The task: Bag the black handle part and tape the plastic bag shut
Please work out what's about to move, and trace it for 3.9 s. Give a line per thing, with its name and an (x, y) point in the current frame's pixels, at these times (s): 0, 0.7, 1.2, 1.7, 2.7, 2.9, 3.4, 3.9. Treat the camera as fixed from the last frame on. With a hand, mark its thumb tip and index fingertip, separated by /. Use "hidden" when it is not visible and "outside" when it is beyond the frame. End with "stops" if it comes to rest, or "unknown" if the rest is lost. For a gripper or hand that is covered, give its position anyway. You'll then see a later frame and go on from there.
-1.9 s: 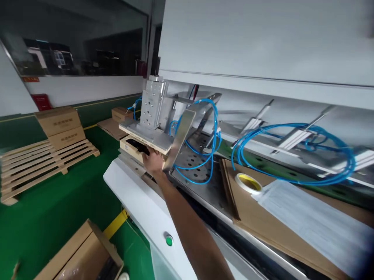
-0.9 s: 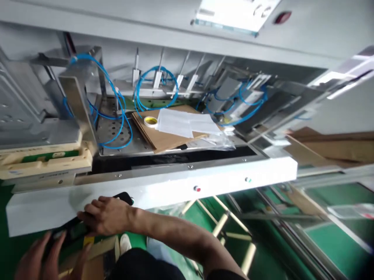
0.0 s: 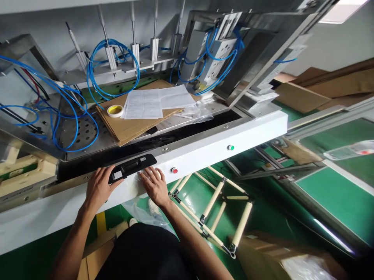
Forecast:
black handle part: (133, 166) (139, 164) (132, 166) (132, 165) (132, 163) (130, 165) (133, 174) (131, 176)
left hand: (123, 177)/(116, 166) (128, 172)/(123, 162) (119, 179)/(111, 167) (110, 182)/(112, 182) (108, 174)/(108, 175) (108, 173)/(107, 173) (116, 181)/(112, 172) (117, 182)/(123, 176)
right hand: (144, 180)/(139, 172) (145, 182)/(139, 174) (145, 179)/(139, 174) (139, 183)/(138, 171) (159, 152)/(158, 147) (149, 158)/(145, 152) (130, 181)/(128, 167) (133, 179)/(130, 171)

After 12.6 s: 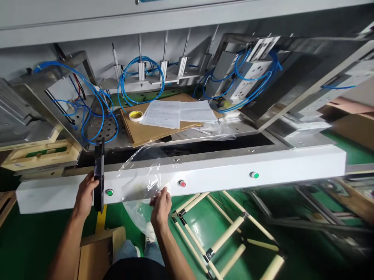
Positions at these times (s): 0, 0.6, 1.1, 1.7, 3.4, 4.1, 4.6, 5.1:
black handle part: (99, 176) (109, 170) (104, 155) (98, 155) (37, 144) (41, 145) (38, 147) hidden
clear plastic bag: (142, 173) (135, 170) (133, 176) (133, 176) hidden hidden hidden hidden
left hand: (96, 178)/(99, 173) (106, 176)/(109, 173) (102, 157)/(105, 158) (96, 157)/(100, 156) unknown
right hand: (166, 185)/(161, 196) (153, 181)/(146, 186) (145, 185)/(150, 185) (136, 184)/(142, 167) (43, 147)/(45, 133) (44, 159)/(43, 146) (93, 210)/(87, 201) (233, 190)/(241, 186)

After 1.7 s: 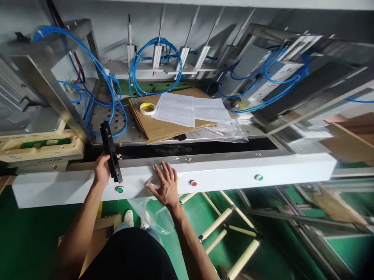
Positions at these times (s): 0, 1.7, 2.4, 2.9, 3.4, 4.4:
black handle part: (111, 152) (34, 134) (39, 136) (37, 138) hidden hidden
right hand: (147, 182)/(154, 165) (42, 137)/(42, 121) (44, 151)/(41, 137) (106, 210)/(100, 202) (243, 192)/(250, 188) (235, 190)/(240, 184)

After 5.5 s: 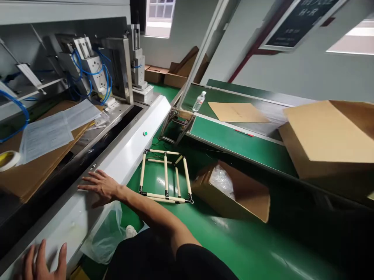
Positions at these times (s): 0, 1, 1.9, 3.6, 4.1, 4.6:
tape roll with yellow core: (7, 160) (7, 160) (46, 212) (80, 231) (96, 218) (96, 221)
left hand: (65, 242)/(44, 236) (39, 255)/(28, 251) (38, 233)/(24, 220) (71, 231)/(72, 215) unknown
right hand: (91, 198)/(81, 188) (27, 166)/(25, 162) (48, 224)/(30, 234) (81, 223)/(86, 218) (103, 213)/(104, 210) (109, 215)/(112, 211)

